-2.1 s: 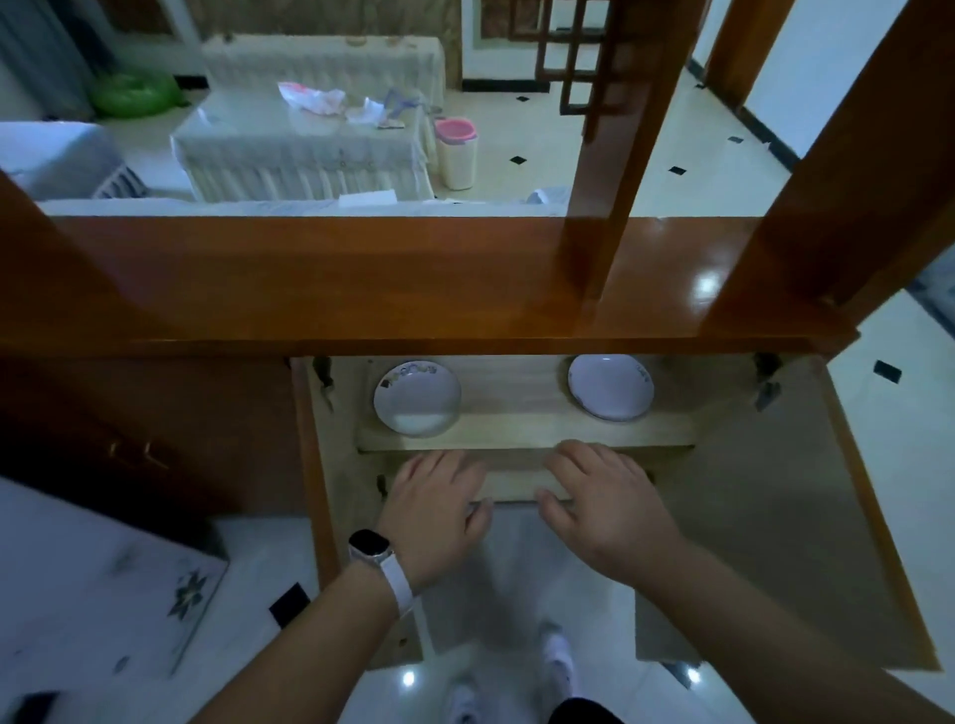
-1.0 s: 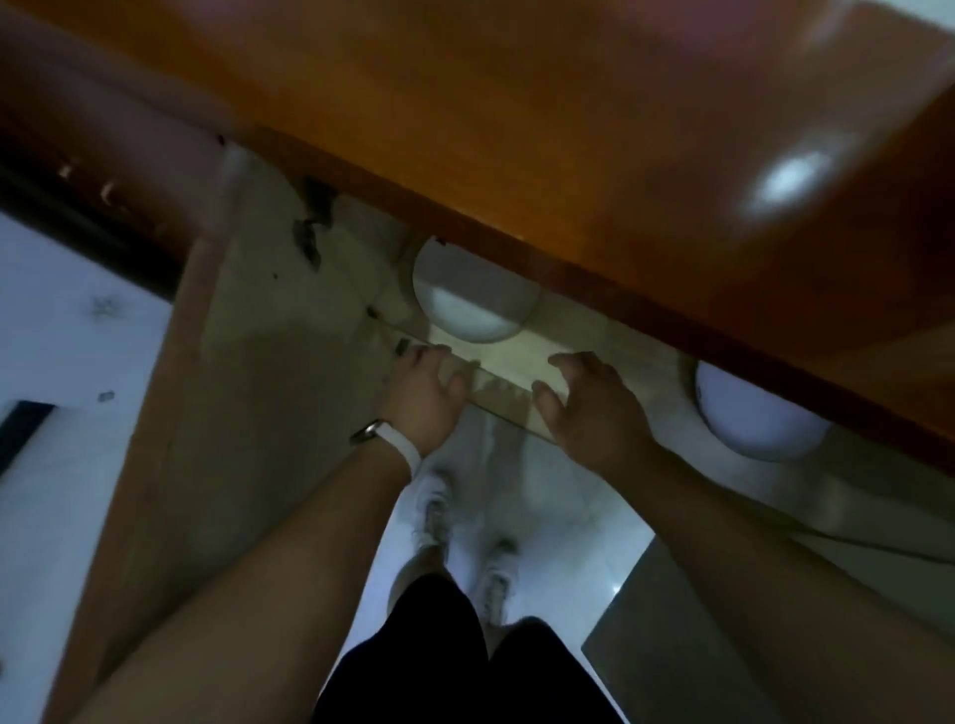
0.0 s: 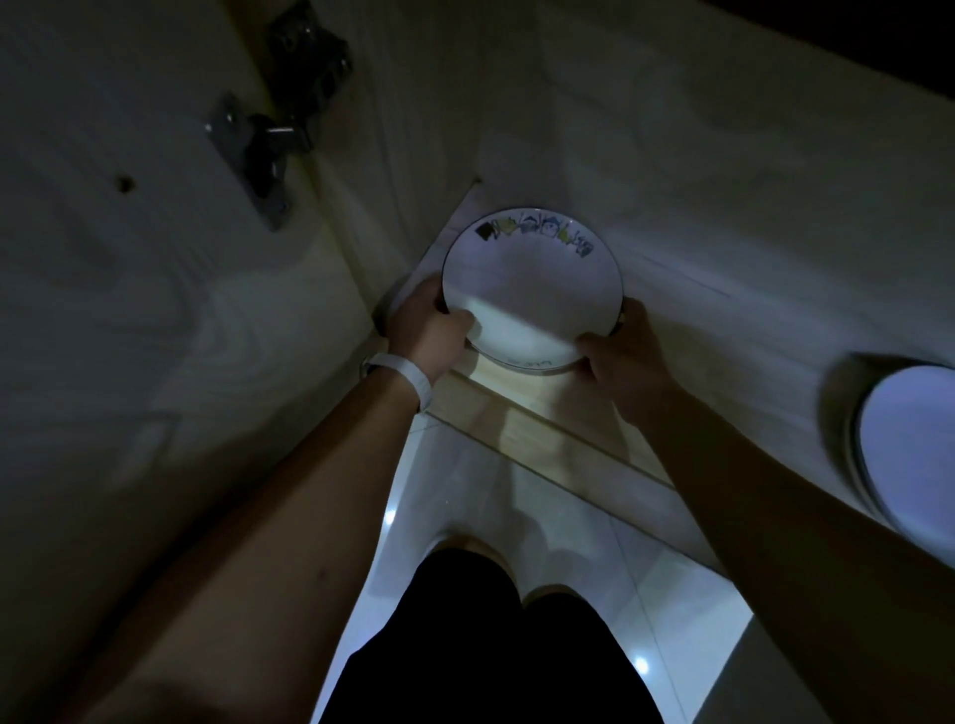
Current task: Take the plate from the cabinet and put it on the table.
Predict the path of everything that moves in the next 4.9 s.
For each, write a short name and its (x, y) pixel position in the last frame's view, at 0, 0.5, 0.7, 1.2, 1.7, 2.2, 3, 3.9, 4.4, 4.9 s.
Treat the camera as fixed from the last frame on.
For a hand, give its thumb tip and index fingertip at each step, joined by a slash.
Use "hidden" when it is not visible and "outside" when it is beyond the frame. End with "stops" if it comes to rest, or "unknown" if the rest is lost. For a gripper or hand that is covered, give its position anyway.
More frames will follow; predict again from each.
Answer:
white plate with cartoon figures: (533, 290) (545, 332) (556, 374) (730, 631) hidden hidden hidden hidden hidden hidden
left hand: (468, 313)/(476, 290) (469, 370)/(466, 333) (467, 420)/(461, 375) (507, 703)/(467, 569) unknown
right hand: (578, 345)/(580, 309) (600, 398)/(621, 347) (622, 446)/(648, 385) outside/(896, 627) unknown

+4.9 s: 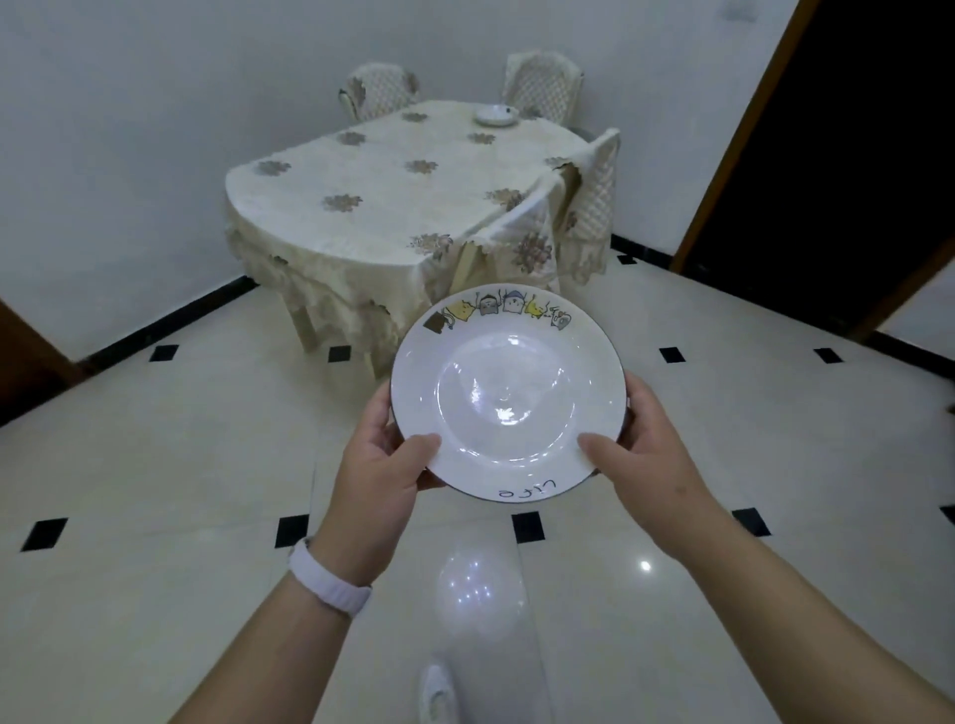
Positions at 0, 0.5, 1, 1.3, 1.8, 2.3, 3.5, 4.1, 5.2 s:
white plate with cartoon figures: (509, 393) (498, 302) (582, 236) (664, 203) (718, 182) (698, 131) (721, 93) (633, 78) (547, 106)
left hand: (435, 439)/(426, 373) (427, 330)/(426, 275) (525, 253)/(532, 208) (613, 217)/(622, 174) (669, 190)/(686, 154) (660, 134)/(671, 108) (696, 96)/(700, 77) (614, 85)/(613, 66) (547, 120)/(533, 105)
right hand: (585, 442)/(589, 375) (553, 344)/(570, 284) (628, 267)/(637, 226) (708, 230)/(715, 195) (755, 204)/(774, 171) (724, 148)/(741, 116) (746, 103)/(754, 82) (657, 85)/(657, 70) (564, 110)/(551, 102)

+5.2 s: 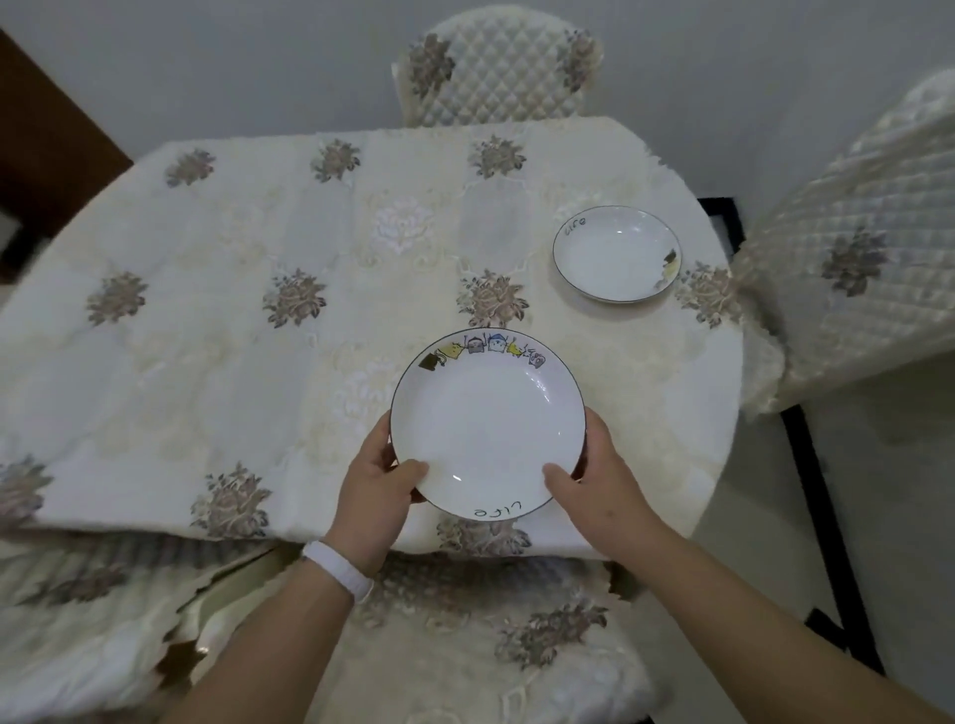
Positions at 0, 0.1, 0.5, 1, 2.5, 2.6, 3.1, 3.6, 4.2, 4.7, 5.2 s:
white plate with cartoon figures: (488, 424) (482, 423) (463, 436) (461, 442) (411, 523) (411, 523) hidden hidden hidden hidden hidden
left hand: (420, 466)/(414, 403) (419, 466)/(409, 405) (414, 480)/(397, 432) (412, 486)/(397, 443) outside outside outside outside outside outside unknown
right hand: (549, 469)/(566, 405) (542, 462)/(557, 401) (517, 467)/(526, 414) (514, 470)/(519, 423) outside/(126, 690) outside outside outside outside outside outside

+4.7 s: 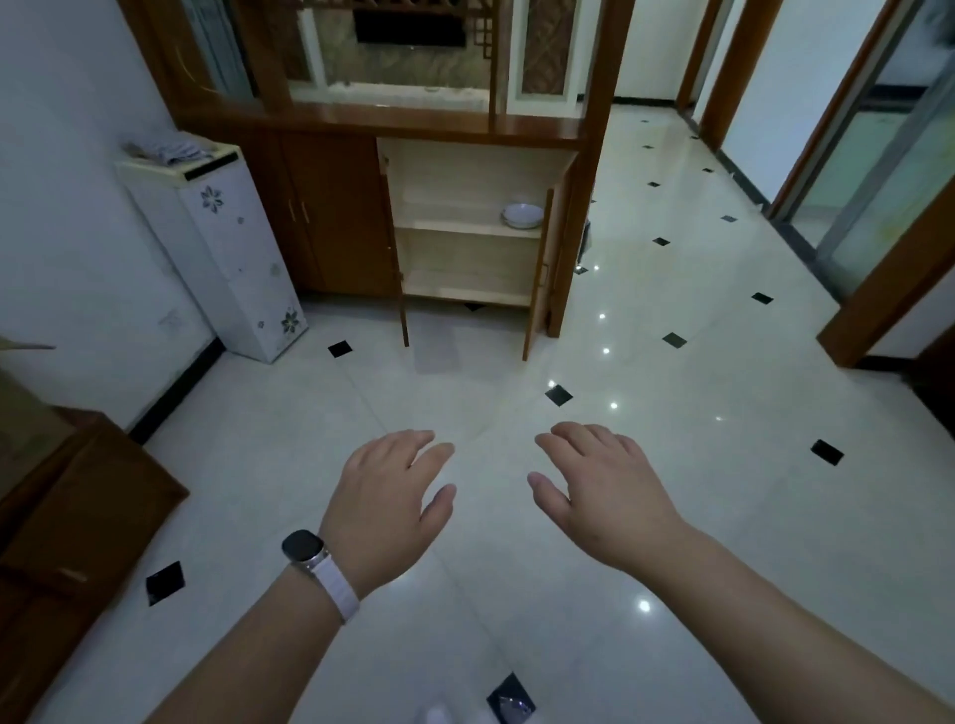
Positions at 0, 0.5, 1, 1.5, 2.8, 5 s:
left hand: (445, 488)/(441, 458) (379, 361)/(381, 345) (392, 269)/(392, 265) (411, 199)/(411, 196) (427, 141)/(432, 141) unknown
right hand: (541, 476)/(550, 455) (457, 355)/(475, 348) (439, 260)/(448, 254) (449, 192)/(457, 190) (462, 143)/(472, 147) (534, 221)/(539, 227)

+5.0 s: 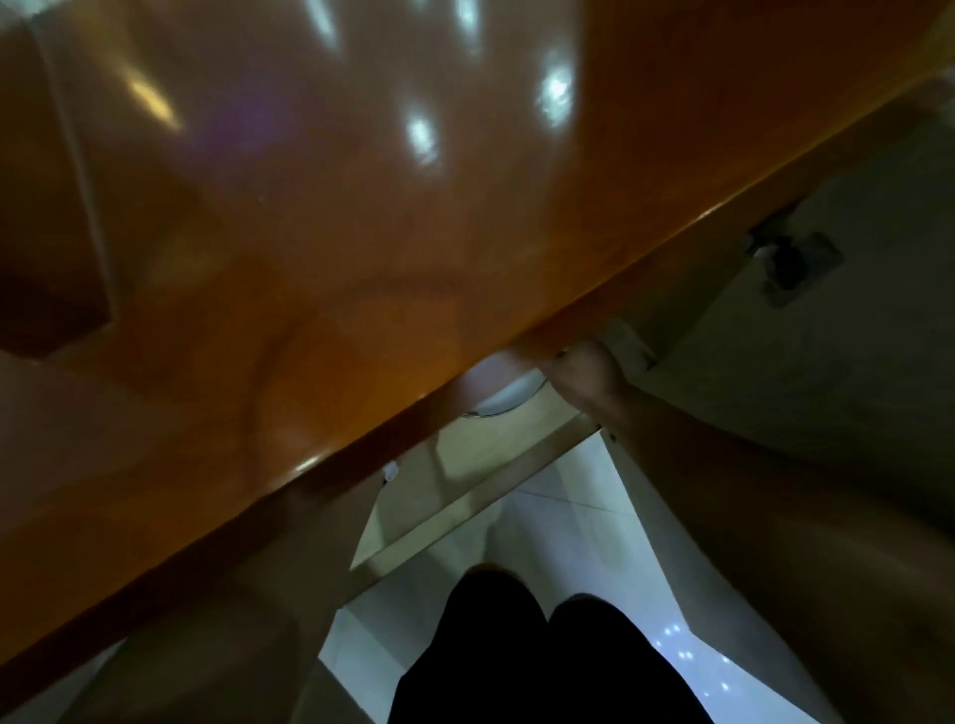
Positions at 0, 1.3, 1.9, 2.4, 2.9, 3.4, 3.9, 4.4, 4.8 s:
white plate with cartoon cats and 'Life' lettering: (503, 388) (496, 418) outside hidden hidden hidden hidden hidden hidden
right hand: (536, 357)/(551, 351) (571, 423)/(565, 388) outside/(742, 657) unknown

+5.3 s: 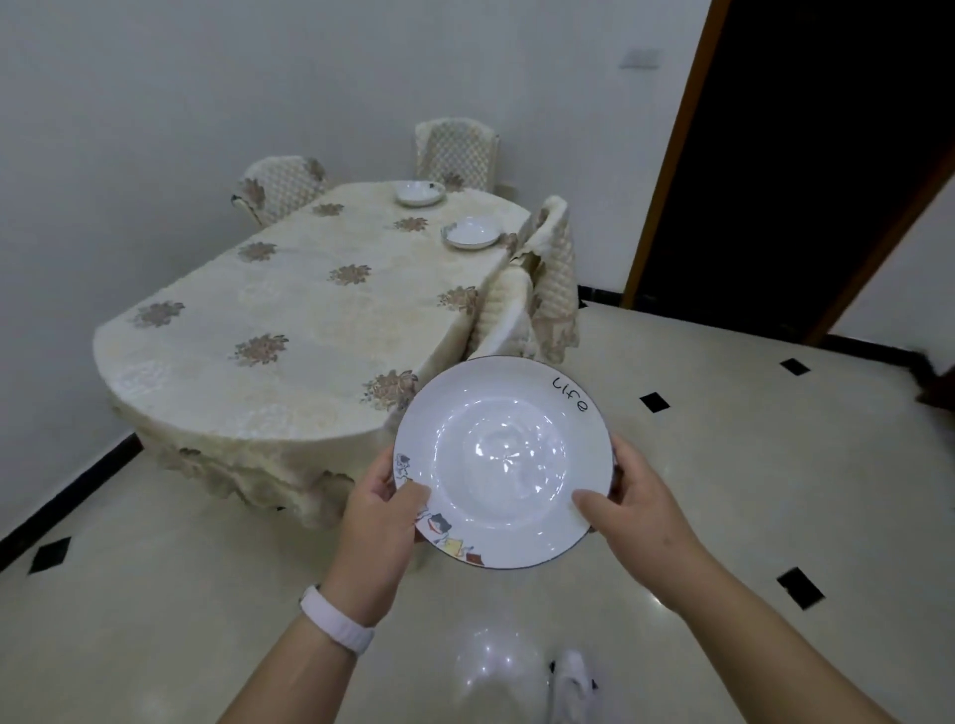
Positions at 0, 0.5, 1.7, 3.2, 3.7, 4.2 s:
white plate with cartoon cats and 'Life' lettering: (503, 461) (560, 314) (486, 226) (400, 304) (401, 304) (408, 282)
left hand: (431, 493)/(440, 439) (508, 340)/(513, 306) (453, 248)/(449, 221) (397, 325)/(381, 311) (398, 328)/(389, 324) (404, 303)/(385, 317)
right hand: (581, 499)/(571, 439) (610, 334)/(603, 293) (522, 235)/(510, 209) (426, 297)/(407, 294) (419, 293)/(409, 294) (407, 265)/(393, 268)

